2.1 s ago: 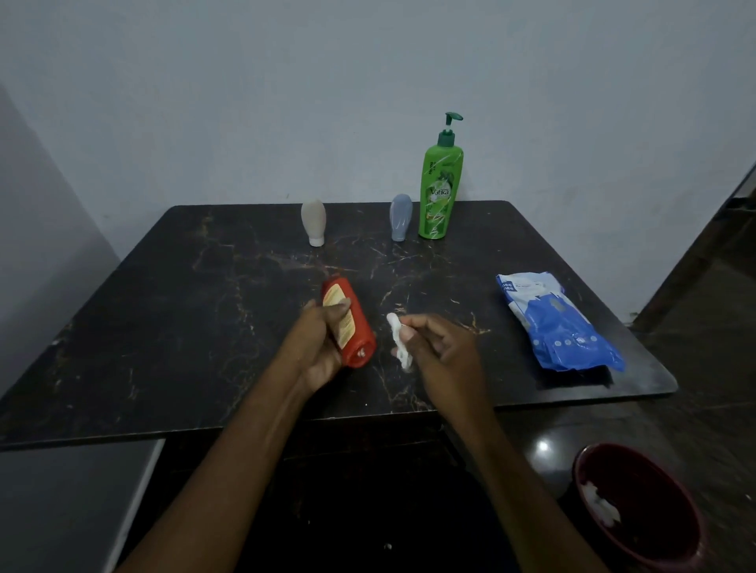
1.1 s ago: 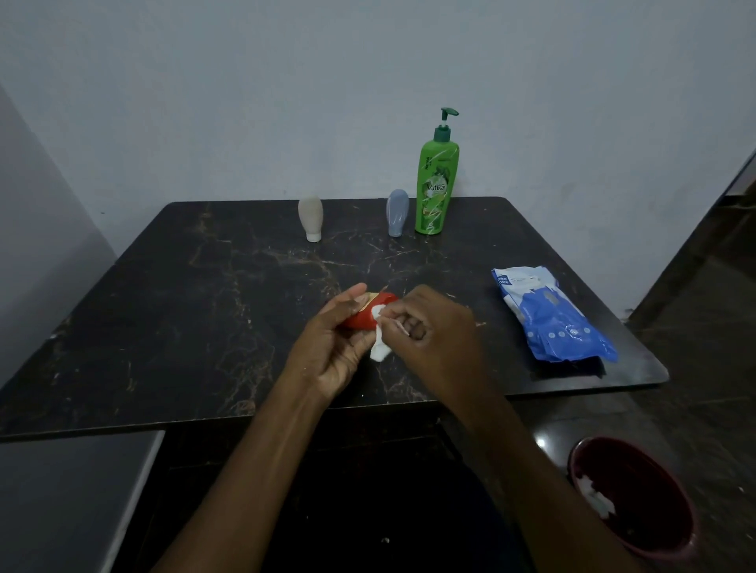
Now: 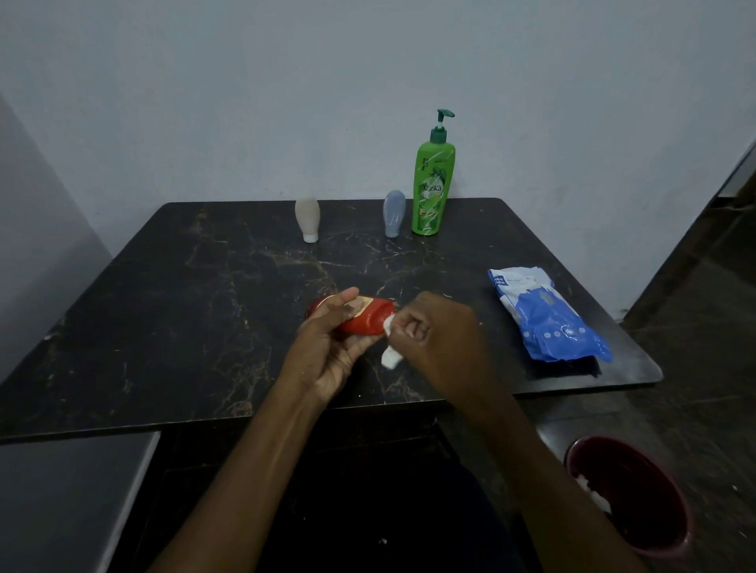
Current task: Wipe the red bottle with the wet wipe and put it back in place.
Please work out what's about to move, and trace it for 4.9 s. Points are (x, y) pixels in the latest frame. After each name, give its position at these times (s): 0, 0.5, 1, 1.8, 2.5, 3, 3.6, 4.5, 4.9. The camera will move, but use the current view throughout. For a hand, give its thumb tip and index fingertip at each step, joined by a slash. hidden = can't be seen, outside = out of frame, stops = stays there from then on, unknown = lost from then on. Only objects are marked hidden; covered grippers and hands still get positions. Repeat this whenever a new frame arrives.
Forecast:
red shampoo bottle: (356, 314) (360, 316) (360, 318) (359, 319) (360, 323) (353, 321) (356, 269) (366, 201) (354, 190)
white wet wipe: (390, 343) (388, 342) (394, 326) (392, 329) (392, 344) (404, 344) (388, 325) (393, 255) (403, 246)
left hand: (362, 308)/(362, 293) (367, 310)/(368, 295) (364, 310)/(367, 295) (365, 313)/(368, 297) (371, 319)/(371, 303) (372, 328)/(355, 289) (377, 301)/(317, 221) (361, 186)/(357, 166) (349, 180)/(347, 160)
right hand: (392, 329)/(398, 330) (393, 327)/(397, 329) (409, 323)/(399, 310) (399, 318)/(400, 324) (401, 329)/(399, 340) (409, 331)/(412, 331) (394, 313)/(386, 304) (397, 247)/(393, 239) (407, 238)/(403, 234)

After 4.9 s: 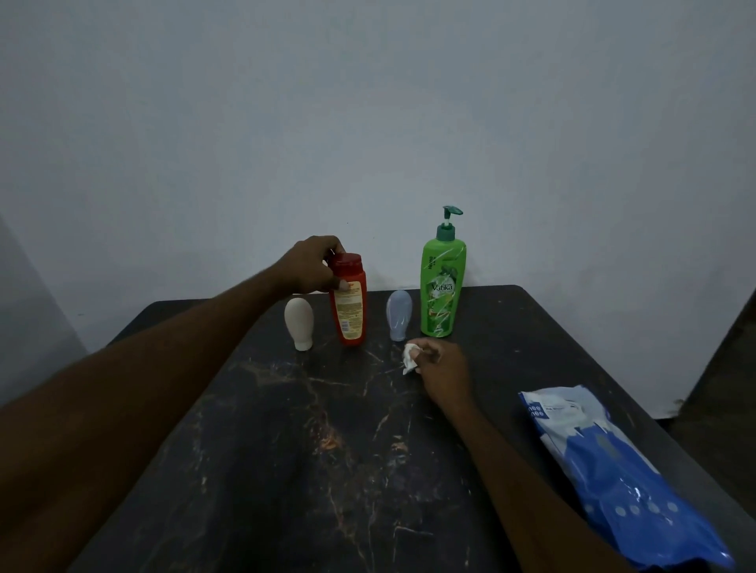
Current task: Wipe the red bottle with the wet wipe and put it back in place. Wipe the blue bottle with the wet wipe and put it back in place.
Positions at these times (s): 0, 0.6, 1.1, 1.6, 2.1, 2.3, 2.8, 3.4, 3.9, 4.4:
white wet wipe: (410, 358) (411, 357) (412, 357) (416, 353) (434, 349) (442, 378) (454, 479) (422, 492) (445, 476) (433, 479)
small blue bottle: (399, 314) (399, 314) (399, 314) (405, 324) (411, 335) (398, 373) (415, 487) (396, 516) (399, 498) (391, 485)
left hand: (345, 285)/(343, 262) (351, 285)/(349, 260) (410, 289)/(419, 257) (399, 317)/(413, 294) (398, 328)/(401, 310) (377, 362)/(382, 344) (401, 505)/(399, 452) (407, 567)/(391, 468) (390, 522)/(377, 465) (374, 514)/(370, 476)
right hand: (414, 349)/(410, 342) (418, 347)/(415, 340) (418, 348)/(414, 341) (422, 347)/(416, 342) (440, 345)/(436, 338) (450, 373)/(446, 364) (454, 469)/(458, 451) (428, 485)/(421, 465) (448, 468)/(448, 448) (443, 476)/(442, 456)

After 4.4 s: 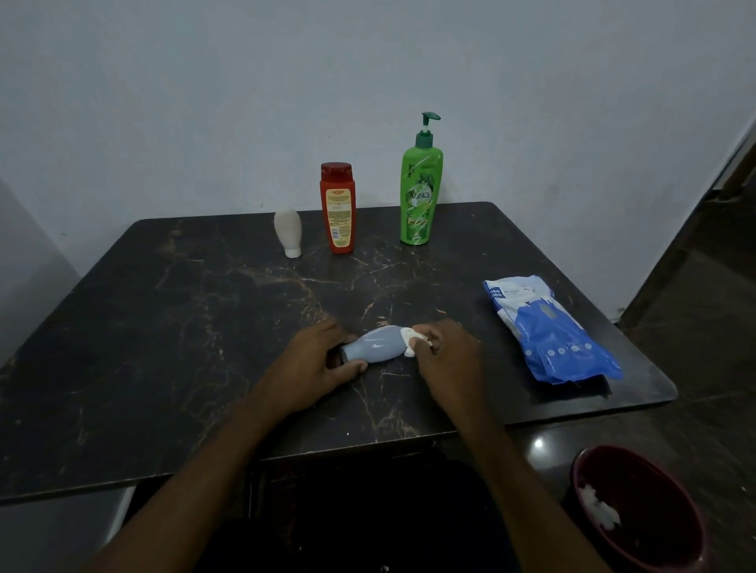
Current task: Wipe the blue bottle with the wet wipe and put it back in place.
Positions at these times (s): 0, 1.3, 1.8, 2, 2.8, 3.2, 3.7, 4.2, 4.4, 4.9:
white wet wipe: (411, 340) (404, 347) (406, 347) (406, 346) (394, 346) (414, 344) (359, 355) (399, 338) (364, 352) (408, 331)
small blue bottle: (378, 345) (376, 347) (378, 347) (378, 347) (375, 346) (379, 346) (352, 359) (376, 347) (355, 356) (374, 338)
left hand: (365, 363)/(361, 340) (367, 366)/(358, 349) (366, 369)/(352, 355) (365, 369)/(354, 354) (365, 369)/(354, 351) (365, 369)/(354, 352) (362, 369)/(350, 356) (360, 369)/(352, 352) (362, 367)/(348, 353) (361, 360)/(344, 340)
right hand: (419, 336)/(419, 324) (413, 343)/(405, 332) (417, 339)/(411, 340) (416, 342)/(410, 332) (403, 343)/(397, 329) (424, 342)/(422, 329) (363, 350)/(357, 346) (409, 335)/(401, 321) (367, 365)/(360, 339) (417, 327)/(418, 317)

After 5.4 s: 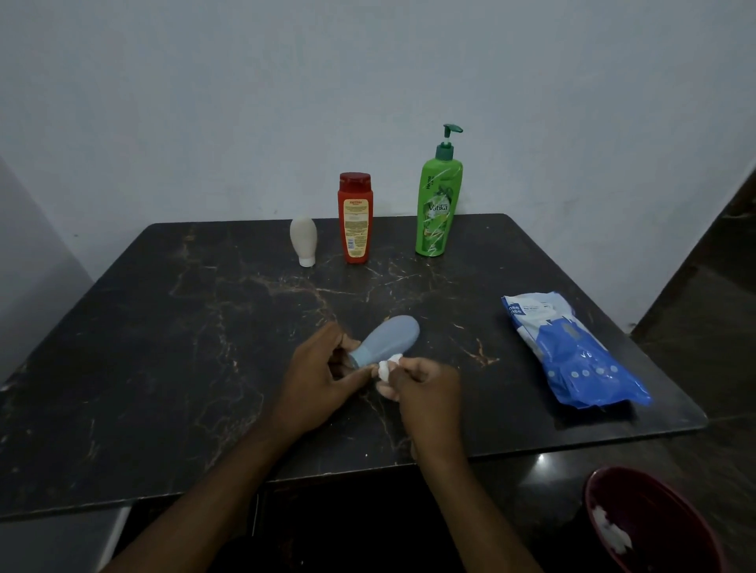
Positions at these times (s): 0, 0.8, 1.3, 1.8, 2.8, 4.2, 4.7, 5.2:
white wet wipe: (387, 367) (423, 359) (405, 370) (425, 363) (405, 365) (426, 359) (415, 359) (424, 347)
small blue bottle: (389, 339) (392, 365) (391, 359) (394, 361) (389, 363) (397, 361) (392, 343) (391, 341)
left hand: (375, 369)/(357, 351) (376, 371)/(371, 344) (379, 381)/(374, 352) (379, 382)/(373, 357) (375, 384)/(370, 362) (371, 377)/(375, 353) (374, 370)/(361, 347) (373, 375)/(362, 352)
right hand: (388, 363)/(388, 359) (434, 355)/(428, 342) (415, 359)/(408, 358) (439, 353)/(436, 351) (410, 359)/(401, 350) (436, 353)/(428, 347) (417, 358)/(414, 349) (431, 350)/(424, 337)

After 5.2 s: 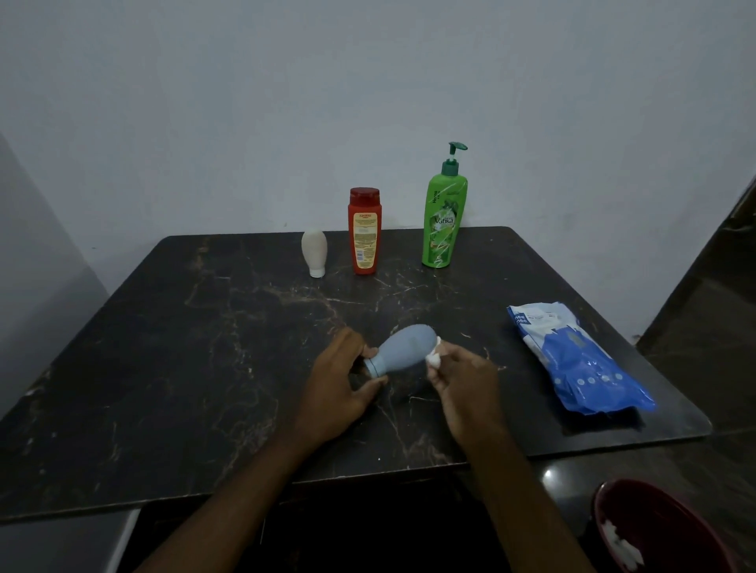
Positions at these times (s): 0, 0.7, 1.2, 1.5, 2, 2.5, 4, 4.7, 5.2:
white wet wipe: (433, 354) (420, 377) (366, 401) (434, 370) (403, 367) (422, 365) (415, 355) (407, 348) (410, 358)
small blue bottle: (402, 348) (389, 358) (375, 350) (383, 366) (389, 372) (403, 380) (392, 363) stops
left hand: (384, 381)/(373, 359) (378, 363)/(374, 331) (377, 352)/(375, 339) (386, 366)/(388, 349) (388, 375)/(378, 377) (379, 384)/(385, 376) (379, 374)/(388, 352) (378, 368)/(385, 349) (385, 372)/(390, 353)
right hand: (440, 357)/(433, 345) (418, 362)/(414, 359) (370, 382)/(362, 384) (436, 368)/(435, 352) (402, 369)/(403, 350) (422, 355)/(410, 362) (422, 353)/(417, 349) (415, 346)/(414, 340) (419, 351)/(415, 355)

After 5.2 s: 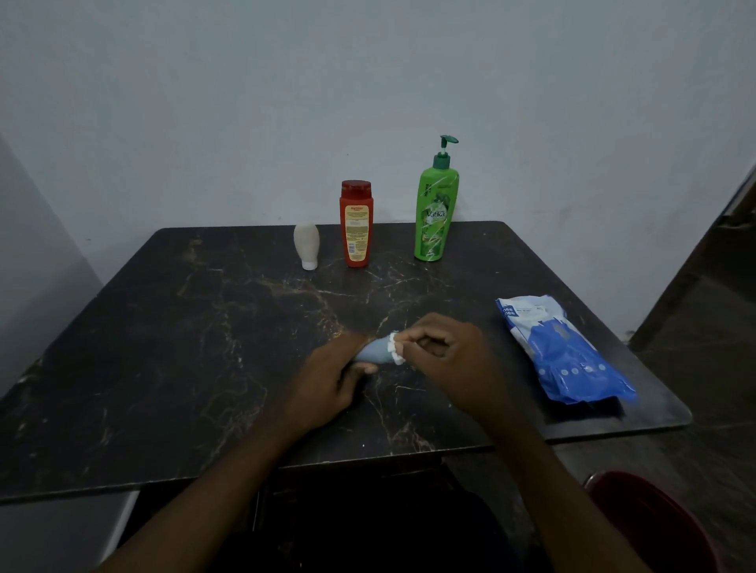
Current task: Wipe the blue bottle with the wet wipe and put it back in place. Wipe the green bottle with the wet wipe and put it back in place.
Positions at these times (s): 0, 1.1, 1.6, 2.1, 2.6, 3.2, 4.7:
white wet wipe: (395, 347) (434, 279) (434, 275) (435, 274) (434, 274) (457, 264) (403, 367)
small blue bottle: (376, 351) (403, 233) stops
green pump bottle: (435, 211) (435, 211) (435, 211) (435, 211) (435, 211) (433, 218) (397, 355)
left hand: (371, 361)/(377, 343) (397, 226)/(400, 207) (395, 224)/(402, 215) (397, 227)/(400, 218) (429, 208)/(410, 184) (445, 195)/(425, 177) (344, 373)/(340, 381)
right hand: (404, 341)/(400, 344) (442, 277)/(434, 280) (442, 273)/(436, 276) (442, 272)/(436, 275) (442, 273)/(437, 276) (463, 265)/(461, 261) (405, 372)/(402, 358)

